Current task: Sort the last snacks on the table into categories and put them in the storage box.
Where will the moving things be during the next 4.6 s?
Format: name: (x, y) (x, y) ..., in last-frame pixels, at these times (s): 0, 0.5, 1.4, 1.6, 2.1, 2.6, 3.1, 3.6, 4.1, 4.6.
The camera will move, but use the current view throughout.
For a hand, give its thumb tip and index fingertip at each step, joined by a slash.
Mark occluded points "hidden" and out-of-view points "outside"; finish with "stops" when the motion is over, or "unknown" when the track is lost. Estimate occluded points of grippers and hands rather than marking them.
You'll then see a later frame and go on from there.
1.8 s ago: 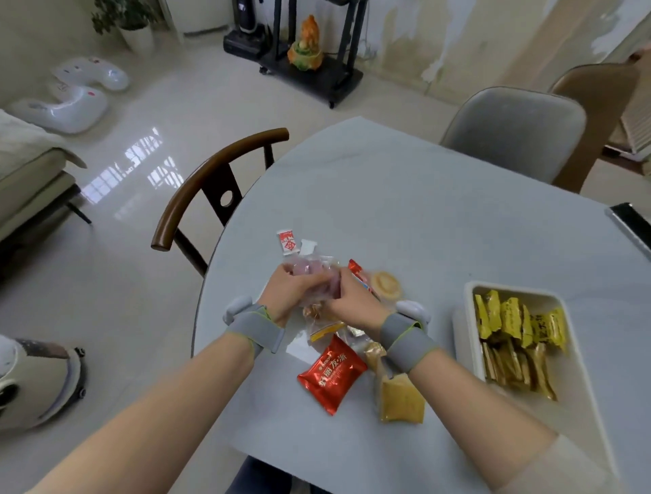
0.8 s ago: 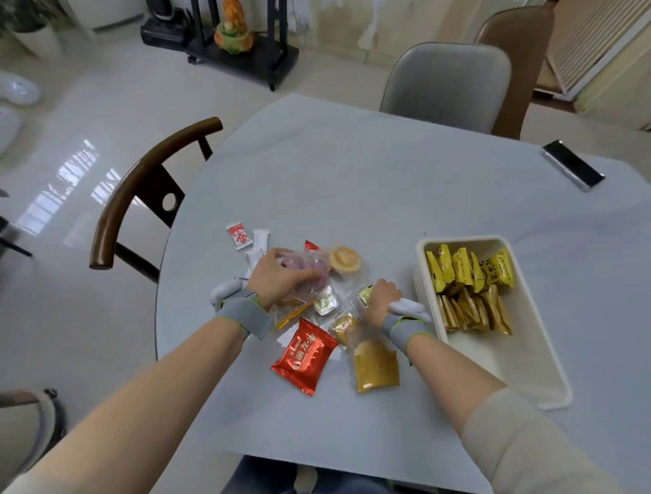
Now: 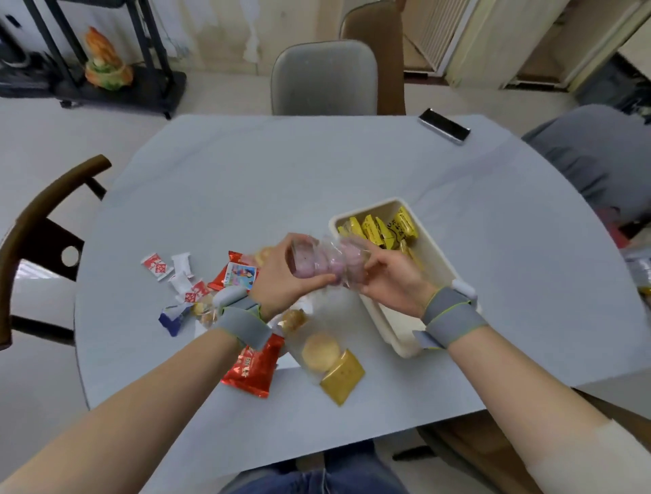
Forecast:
bunch of purple cakes in clear wrappers: (315, 260) (429, 275) (428, 299) (421, 304) (404, 313) (403, 306) (401, 304) (395, 298) (393, 294) (397, 300)
purple cake in clear wrapper: (352, 258) (451, 277) hidden hidden hidden hidden hidden hidden hidden (419, 295)
left hand: (338, 279)/(318, 247) (459, 289)/(430, 257) (450, 309)/(427, 266) (429, 320)/(415, 279) (411, 326)/(392, 293) (398, 312)/(394, 290) (400, 315)/(388, 313) (393, 305)/(383, 303) (384, 301)/(380, 300) (357, 264)/(349, 263)
right hand: (359, 270)/(339, 237) (440, 262)/(437, 275) (426, 279)/(421, 293) (425, 289)/(421, 300) (409, 308)/(409, 294) (405, 298)/(405, 285) (401, 327)/(406, 316) (402, 311)/(411, 295) (397, 303)/(409, 294) (410, 242)/(408, 246)

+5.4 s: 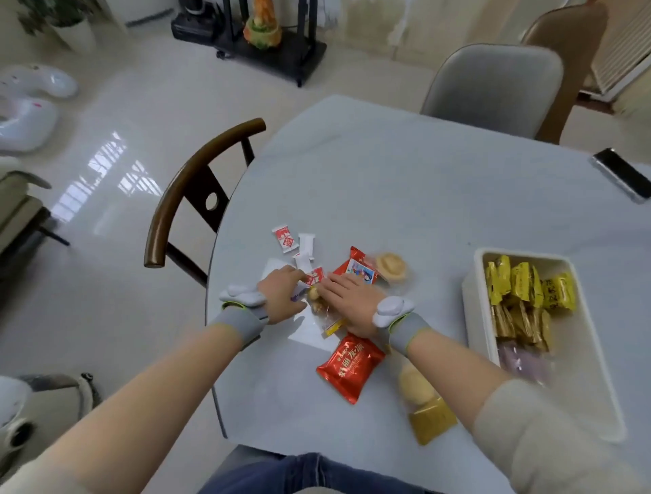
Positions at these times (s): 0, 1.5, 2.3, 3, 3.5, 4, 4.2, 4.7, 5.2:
purple cake in clear wrapper with silver sachet: (362, 308) (362, 308) (362, 308) (362, 308) (362, 308) (362, 308) (351, 313) (379, 293) (622, 346)
red choco pie packet: (351, 367) (351, 367) (351, 367) (345, 381) (340, 283) (323, 287) (310, 287) (314, 274) (468, 277)
red packet with cartoon picture: (357, 269) (349, 279) (323, 281) (306, 312) (310, 277) hidden hidden hidden hidden
clear pastry packet with yellow edges: (325, 311) (292, 275) (302, 254) (295, 279) (302, 260) (291, 257) (275, 261) hidden hidden
left hand: (307, 298)/(308, 278) (315, 285)/(305, 282) (325, 265)/(331, 270) (307, 295)/(293, 297) (321, 270)/(309, 274) (342, 272)/(315, 268) (326, 269)/(302, 269) (329, 256)/(308, 257) (485, 263)/(476, 265)
right hand: (345, 317)/(317, 281) (357, 292)/(352, 264) (328, 269)/(342, 272) (356, 378)/(334, 350) (346, 269)/(338, 279) (375, 290)/(370, 279) (353, 331)/(347, 292) (391, 283)/(365, 281) (624, 346)/(635, 361)

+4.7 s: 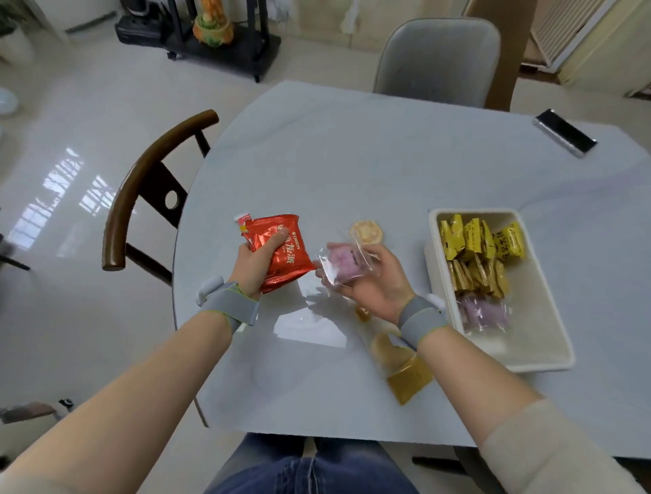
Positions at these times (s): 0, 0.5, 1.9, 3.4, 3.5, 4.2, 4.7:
purple cake in clear wrapper with silver sachet: (345, 263) (593, 288) (553, 311) hidden hidden hidden hidden
red choco pie packet: (278, 251) (421, 233) (474, 251) (501, 273) (502, 271) (524, 275) (523, 264)
red packet with cartoon picture: hidden hidden hidden (522, 291) (523, 291) (541, 304) hidden
clear pastry packet with yellow edges: hidden hidden hidden (539, 298) (540, 297) (549, 306) (505, 222)
left hand: (289, 229)/(273, 236) (436, 217)/(430, 223) (489, 232)/(484, 244) (515, 254)/(530, 269) (516, 254)/(530, 268) (539, 255)/(557, 279) (531, 223)/(512, 239)
right hand: (352, 249)/(329, 251) (568, 279)/(578, 292) (540, 307)/(554, 305) (541, 317)/(529, 310) (542, 317)/(528, 312) (565, 314)/(545, 299) (529, 266)/(531, 255)

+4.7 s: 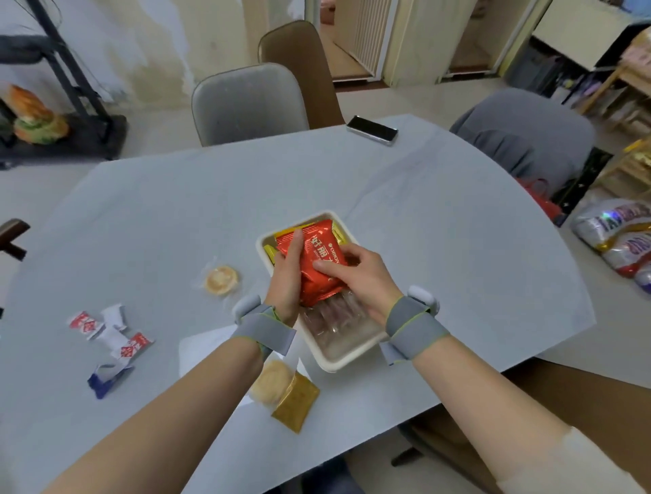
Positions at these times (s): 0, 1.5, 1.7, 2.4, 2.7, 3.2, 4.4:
red choco pie packet: (316, 261) (350, 341) (350, 341) (350, 341) (350, 341) (334, 351) (315, 296)
red packet with cartoon picture: hidden (301, 271) (320, 259) (332, 262) (326, 289) (308, 314) (300, 306)
clear pastry packet with yellow edges: (290, 232) (272, 244) (285, 233) (319, 232) (327, 263) (322, 303) (339, 272)
left hand: (300, 227)/(312, 241) (282, 246)/(283, 256) (302, 239)/(300, 242) (336, 259)/(319, 249) (328, 297)/(323, 266) (298, 310)/(334, 287) (340, 268)/(345, 267)
right hand: (310, 263)/(325, 249) (339, 280)/(338, 288) (338, 263)/(349, 259) (328, 279)/(352, 266) (318, 306)/(326, 275) (327, 338)/(331, 311) (316, 298)/(322, 300)

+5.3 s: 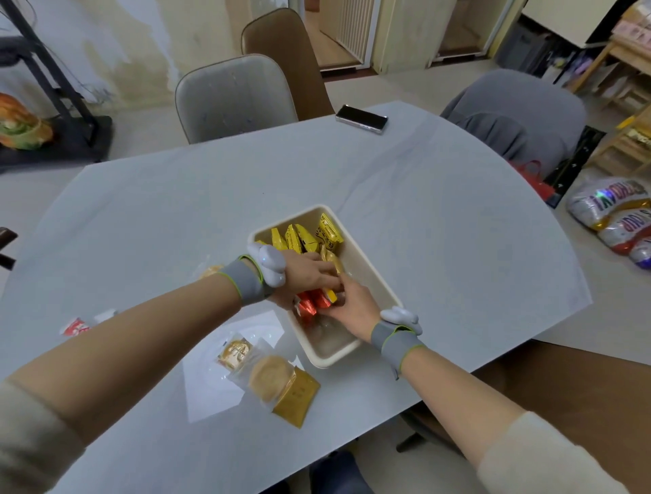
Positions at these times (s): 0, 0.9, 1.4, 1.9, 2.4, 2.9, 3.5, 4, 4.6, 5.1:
red choco pie packet: (319, 298) (299, 278) stops
red packet with cartoon picture: (304, 306) (282, 285) stops
clear pastry packet with yellow edges: (330, 293) (311, 270) stops
round tart in clear wrapper: (212, 271) (212, 271) (212, 271) (212, 271) (212, 271) (224, 277) (224, 281) (176, 289) (277, 216) (318, 216)
round biscuit in frosted wrapper: (271, 377) (271, 377) (271, 377) (271, 377) (271, 377) (261, 377) (271, 374) (192, 306) (282, 230) (322, 223)
flat gold snack packet: (296, 397) (296, 397) (289, 413) (292, 408) (231, 335) hidden hidden (209, 318) (310, 253) (394, 261)
left hand: (301, 299)/(342, 283) (279, 285)/(319, 269) (282, 281)/(317, 269) (219, 276)/(231, 255) (168, 302)/(169, 287) (222, 279)/(217, 258) (220, 281)/(200, 275) (177, 279)/(179, 278) (280, 219)/(277, 207) (306, 216)/(315, 196)
right hand: (314, 309)/(324, 278) (321, 298)/(328, 301) (289, 392)/(268, 387) (288, 401)/(280, 389) (238, 327)/(238, 322) (255, 372)/(256, 339) (265, 364)/(266, 349) (197, 299)/(198, 290) (284, 228)/(310, 199) (392, 234)/(386, 250)

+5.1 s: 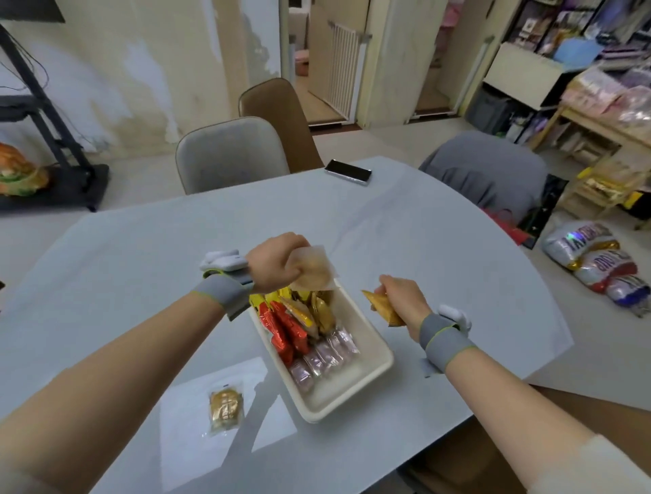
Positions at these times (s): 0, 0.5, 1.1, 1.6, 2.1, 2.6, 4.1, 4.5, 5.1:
round tart in clear wrapper: (310, 266) (300, 278) (296, 288) (311, 276) (350, 340) (343, 371) hidden hidden hidden
round biscuit in frosted wrapper: (314, 272) (306, 281) (300, 291) (316, 281) (352, 345) (346, 375) hidden hidden hidden
flat gold snack packet: (382, 307) (331, 292) (324, 307) (332, 305) (332, 305) (332, 305) (332, 305) hidden hidden
small golden mooncake packet: (225, 406) (225, 406) (225, 406) (225, 406) (225, 406) (225, 406) (215, 410) (155, 380) (133, 357)
left hand: (299, 266)/(307, 246) (286, 279)/(301, 267) (280, 289)/(294, 277) (298, 278)/(309, 262) (342, 350)/(337, 342) (335, 380)/(317, 388) (84, 420)/(93, 420) (45, 391)/(21, 392) (68, 388)/(54, 382)
right hand: (379, 281)/(375, 296) (342, 294)/(338, 293) (345, 305)/(335, 305) (344, 295)/(340, 274) (358, 359)/(347, 346) (345, 374)/(337, 365) (212, 428)/(213, 413) (147, 388)/(156, 369) (132, 365)/(122, 362)

